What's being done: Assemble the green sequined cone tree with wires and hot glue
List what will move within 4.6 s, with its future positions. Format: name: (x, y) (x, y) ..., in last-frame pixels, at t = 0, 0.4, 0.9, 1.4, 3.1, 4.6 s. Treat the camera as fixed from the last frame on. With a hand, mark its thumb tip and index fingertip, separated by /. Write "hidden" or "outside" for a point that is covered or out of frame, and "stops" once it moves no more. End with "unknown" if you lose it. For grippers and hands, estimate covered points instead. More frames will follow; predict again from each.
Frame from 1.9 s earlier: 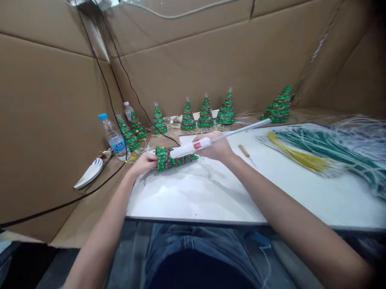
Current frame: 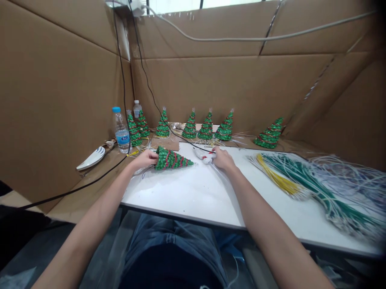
yellow and white wire pair: hidden hidden hidden hidden (278, 176) (287, 172)
left hand: (163, 164)/(164, 164) (162, 165)/(165, 164) (163, 164)/(164, 164) (162, 162)/(164, 160) (155, 152)/(155, 151) (155, 152)/(155, 151)
right hand: (214, 158)/(212, 152) (201, 155)/(194, 148) (178, 169)/(176, 154) (177, 169)/(177, 156) (271, 171)/(269, 171) (308, 175)/(299, 175)

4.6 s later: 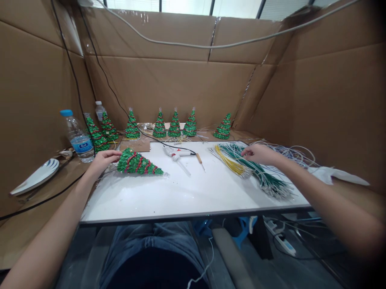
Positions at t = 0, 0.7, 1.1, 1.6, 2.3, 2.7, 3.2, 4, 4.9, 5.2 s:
awl with wooden handle: (200, 160) (200, 160) (200, 160) (200, 160) (200, 160) (200, 160) (204, 160) (161, 169) (158, 173) (159, 173)
yellow and white wire pair: (235, 157) (249, 107) (132, 133) (110, 156) (117, 156) (104, 158) (104, 154) (117, 148) (122, 145) (122, 144)
left hand: (121, 157)/(122, 155) (119, 153)/(121, 151) (123, 149)/(117, 135) (125, 152)/(129, 150) (124, 151)/(126, 149) (106, 145)/(107, 141) (103, 152)/(101, 141) (125, 150)/(123, 157) (127, 148)/(132, 147) (127, 148)/(133, 147)
right hand: (248, 158)/(243, 158) (267, 100)/(263, 97) (156, 127)/(149, 129) (131, 150)/(130, 151) (142, 147)/(142, 146) (184, 146)/(180, 147) (201, 158)/(199, 153) (171, 176)/(159, 168) (166, 178)/(155, 172) (166, 178)/(155, 172)

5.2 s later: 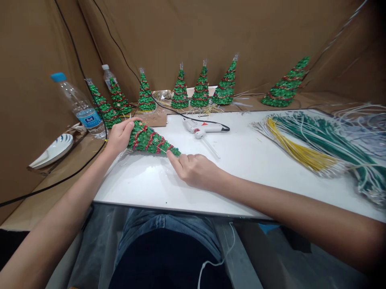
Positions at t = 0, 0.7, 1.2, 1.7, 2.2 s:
awl with wooden handle: (173, 156) (173, 152) (177, 151) (168, 148) (171, 145)
left hand: (133, 122)/(142, 121) (132, 121)/(140, 119) (136, 118)/(145, 122) (146, 115)/(153, 122) (153, 118)/(158, 120)
right hand: (182, 161)/(169, 152) (179, 159)/(174, 156) (175, 155)/(168, 152) (166, 154)/(172, 155) (158, 147)/(175, 156)

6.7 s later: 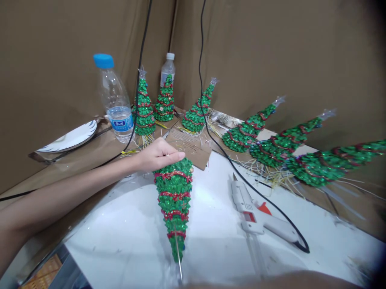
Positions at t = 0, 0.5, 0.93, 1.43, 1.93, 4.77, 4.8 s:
awl with wooden handle: hidden hidden (185, 251) (177, 233) outside (222, 261) (227, 266)
left hand: (185, 157)/(162, 164) (185, 161)/(162, 166) (190, 161)/(165, 164) (189, 161)/(165, 164) (191, 158)/(167, 162) (195, 159)/(174, 163) (195, 159)/(174, 162)

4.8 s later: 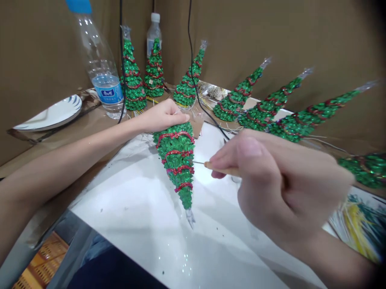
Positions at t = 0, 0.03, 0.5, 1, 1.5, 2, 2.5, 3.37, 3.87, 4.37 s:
green sequined cone tree with red trim: (178, 158) (178, 159) (178, 156) (177, 159) (178, 159) (179, 159) (177, 159) (178, 132) (185, 83) (219, 51)
awl with wooden handle: (226, 169) (229, 174) (254, 191) (315, 236) (233, 208) (223, 154) (312, 236) outside outside outside
left hand: (191, 121)/(171, 127) (191, 120)/(172, 127) (189, 119)/(176, 128) (188, 119)/(169, 127) (191, 121)/(170, 128) (187, 119)/(165, 124) (186, 121)/(167, 129) (166, 104)/(160, 111) (162, 83)/(149, 95) (161, 117)/(145, 123)
right hand: (237, 141)/(217, 179) (239, 148)/(220, 185) (273, 171)/(246, 201) (279, 209)/(277, 223) (207, 188)/(210, 206) (225, 117)/(217, 156) (277, 203)/(282, 229) (235, 205)/(249, 160) unknown

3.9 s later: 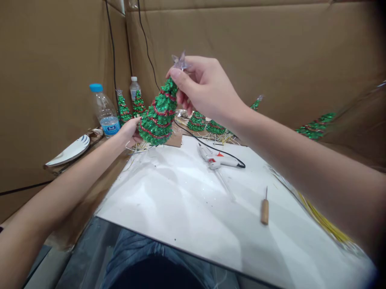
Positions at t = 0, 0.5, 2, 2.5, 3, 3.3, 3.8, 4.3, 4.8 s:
green sequined cone tree with red trim: (160, 116) (169, 104) (167, 161) (168, 165) stops
yellow and white wire pair: hidden hidden (132, 152) (138, 147) (142, 148) (140, 149) (142, 148) (148, 142) (183, 152)
left hand: (149, 117)/(142, 125) (152, 134)/(143, 140) (128, 157)/(126, 155) (150, 155)/(146, 155) (155, 155)/(150, 159) (153, 155)/(146, 159) (154, 155)/(145, 159) (156, 148)/(154, 146) (188, 160)/(184, 162)
right hand: (171, 74)/(169, 84) (189, 50)/(187, 68) (198, 181)/(192, 175) (200, 186)/(195, 182) (157, 252)/(145, 214) (141, 280)/(134, 223) (230, 249)/(218, 205) (210, 171)/(202, 170) (198, 153)/(197, 163)

